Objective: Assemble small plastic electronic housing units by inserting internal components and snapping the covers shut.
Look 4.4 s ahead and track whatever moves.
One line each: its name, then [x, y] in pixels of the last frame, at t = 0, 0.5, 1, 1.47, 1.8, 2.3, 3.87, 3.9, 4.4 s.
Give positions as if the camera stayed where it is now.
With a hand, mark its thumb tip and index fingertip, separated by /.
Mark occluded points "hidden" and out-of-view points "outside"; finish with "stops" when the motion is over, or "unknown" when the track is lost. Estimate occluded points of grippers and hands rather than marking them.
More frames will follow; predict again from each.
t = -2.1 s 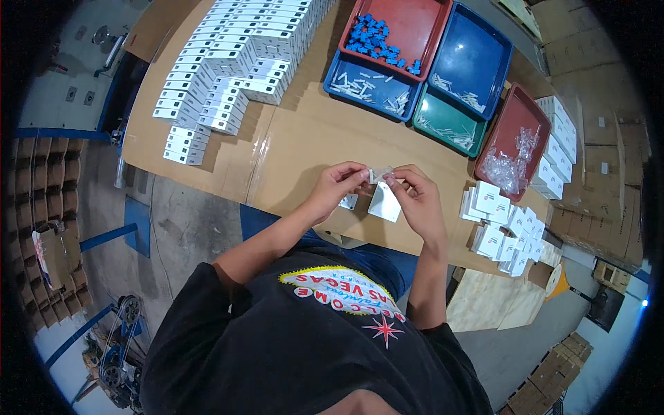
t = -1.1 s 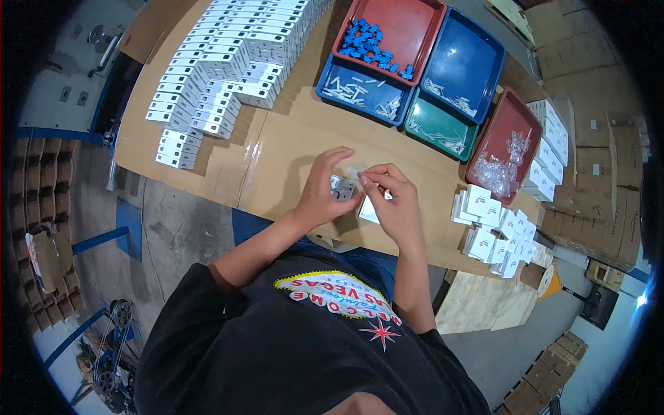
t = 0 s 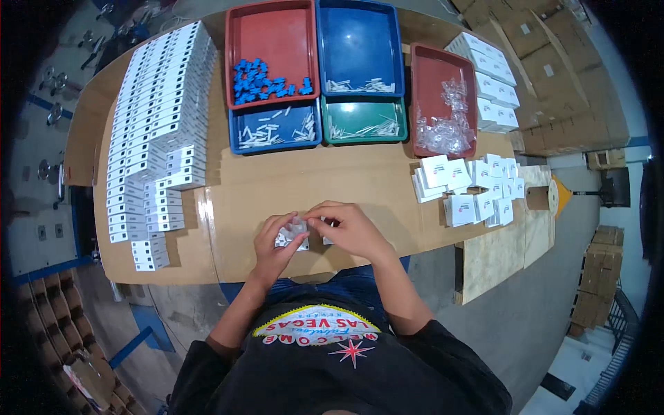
small clear plastic bag of parts: [294, 228] [287, 234] [285, 232] [283, 226] [288, 218] [298, 219] [316, 220] [315, 220] [311, 217]
thin clear splice sleeve: hidden hidden hidden [383, 124] [386, 134] [318, 211] hidden hidden hidden
left hand: [304, 234]/[295, 213] [301, 238]/[293, 220] [297, 232]/[289, 214] [295, 228]/[284, 209] [303, 221]/[289, 201] [314, 224]/[299, 203] [305, 216]/[310, 212] [304, 215]/[309, 211] [298, 213]/[304, 209]
right hand: [316, 223]/[310, 216] [383, 126]/[379, 124] [378, 128]/[376, 126] [380, 127]/[382, 124] [379, 138]/[382, 133] [329, 212]/[327, 207] [327, 222]/[330, 218] [327, 220]/[328, 216] [326, 221]/[322, 214]

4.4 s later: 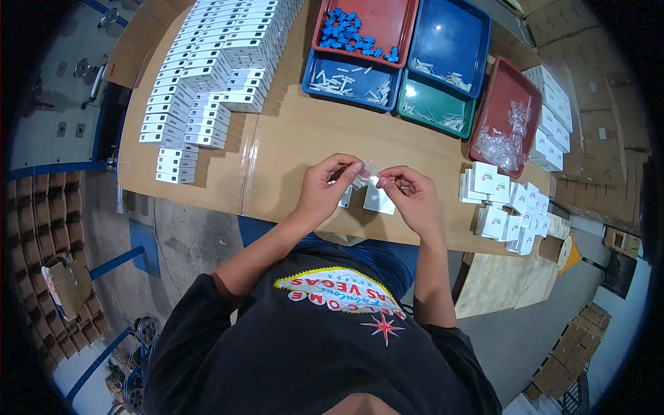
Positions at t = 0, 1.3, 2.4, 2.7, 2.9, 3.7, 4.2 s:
small clear plastic bag of parts: [366, 175] [370, 185] [367, 187] stops
left hand: [357, 167]/[362, 166] [360, 186]/[368, 180] [359, 183]/[365, 177] stops

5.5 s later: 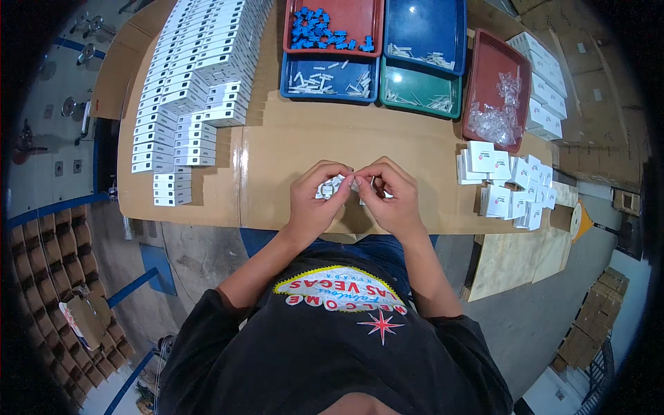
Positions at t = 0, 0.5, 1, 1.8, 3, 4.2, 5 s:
small clear plastic bag of parts: [351, 184] [351, 181] [354, 182] [333, 229] [329, 189] [327, 189] [331, 181]
left hand: [349, 180]/[347, 174] [344, 178]/[343, 171] [351, 176]/[350, 173] [329, 233]/[333, 226] [321, 193]/[322, 185] [321, 203]/[322, 190] [322, 205]/[316, 167]
right hand: [360, 181]/[360, 176] [360, 181]/[360, 176] [364, 182]/[362, 174] [345, 231]/[340, 225] [338, 194]/[340, 190] [339, 200]/[339, 194] [360, 195]/[357, 185]

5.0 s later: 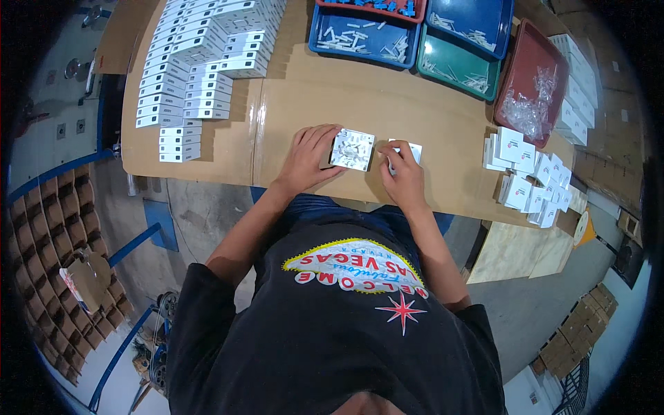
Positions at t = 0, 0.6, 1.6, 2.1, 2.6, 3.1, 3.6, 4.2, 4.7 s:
blue plastic connector: hidden hidden outside [377, 18] [386, 82] [390, 97] [365, 116] [348, 120] [344, 131]
left hand: [343, 169]/[340, 129] [352, 165]/[339, 121] stops
right hand: [383, 163]/[381, 153] [411, 118]/[409, 108] outside [384, 32]/[378, 18] [405, 99]/[381, 72] [402, 105]/[386, 88] [371, 124]/[366, 108] [354, 132]/[354, 114] [352, 139]/[351, 124]

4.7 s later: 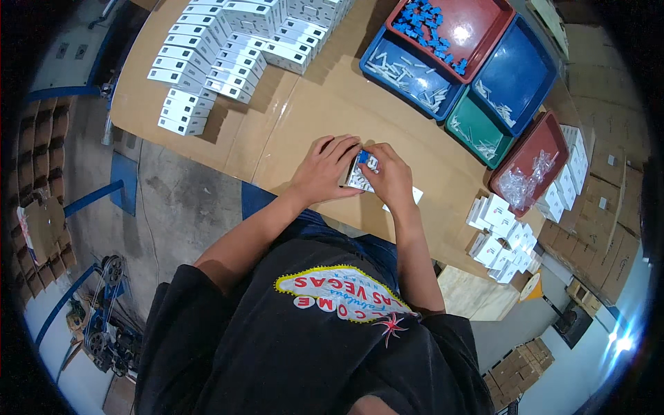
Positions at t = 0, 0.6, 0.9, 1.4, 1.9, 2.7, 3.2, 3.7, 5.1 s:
small clear plastic bag of parts: [360, 175] [360, 175] [360, 175] [360, 175] [360, 175] [360, 175] [360, 175] [373, 159] [381, 178]
white plastic housing base: [362, 172] [362, 172] [362, 172] [362, 172] [362, 172] [362, 172] [362, 172] [371, 156] [383, 176]
white housing cover with logo: [403, 199] [403, 199] [403, 199] [403, 199] [403, 199] [403, 199] [396, 195] [433, 213] [450, 194]
blue plastic connector: [363, 158] [362, 157] [363, 156] [362, 158] [363, 157] [364, 158] [364, 158] [359, 142] [378, 156]
left hand: [360, 190]/[360, 147] [360, 190]/[359, 146] [360, 190]/[360, 146] [359, 191]/[359, 147] [360, 191]/[359, 147] [357, 190]/[359, 146] [354, 188]/[357, 145] [367, 172]/[364, 136] [375, 148]/[404, 156]
right hand: [363, 165]/[366, 151] [362, 165]/[365, 150] [362, 163]/[365, 148] [362, 165]/[365, 150] [362, 165]/[365, 150] [374, 164]/[377, 149] [398, 196]/[411, 203] [445, 211]/[430, 192] [466, 201]/[452, 158]

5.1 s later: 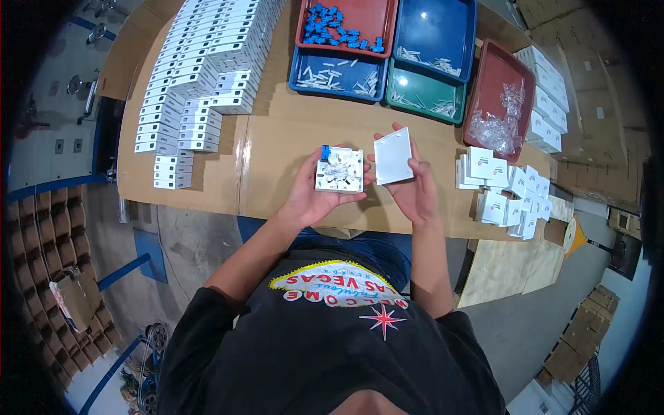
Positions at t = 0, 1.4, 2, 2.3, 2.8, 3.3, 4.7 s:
white plastic housing base: [340, 170] [336, 172] [336, 174] [335, 174] [346, 176] [331, 172] [349, 198]
white housing cover with logo: [393, 157] [350, 174] [349, 175] [349, 175] [349, 175] [332, 170] [349, 207]
left hand: [318, 147]/[349, 144] [325, 151]/[359, 156] [326, 151]/[359, 157] [328, 152]/[359, 158] [335, 162]/[358, 160] [332, 177]/[346, 163] [342, 221]/[345, 185]
right hand: [414, 157]/[395, 126] [332, 199]/[355, 150] [336, 202]/[354, 153] unknown

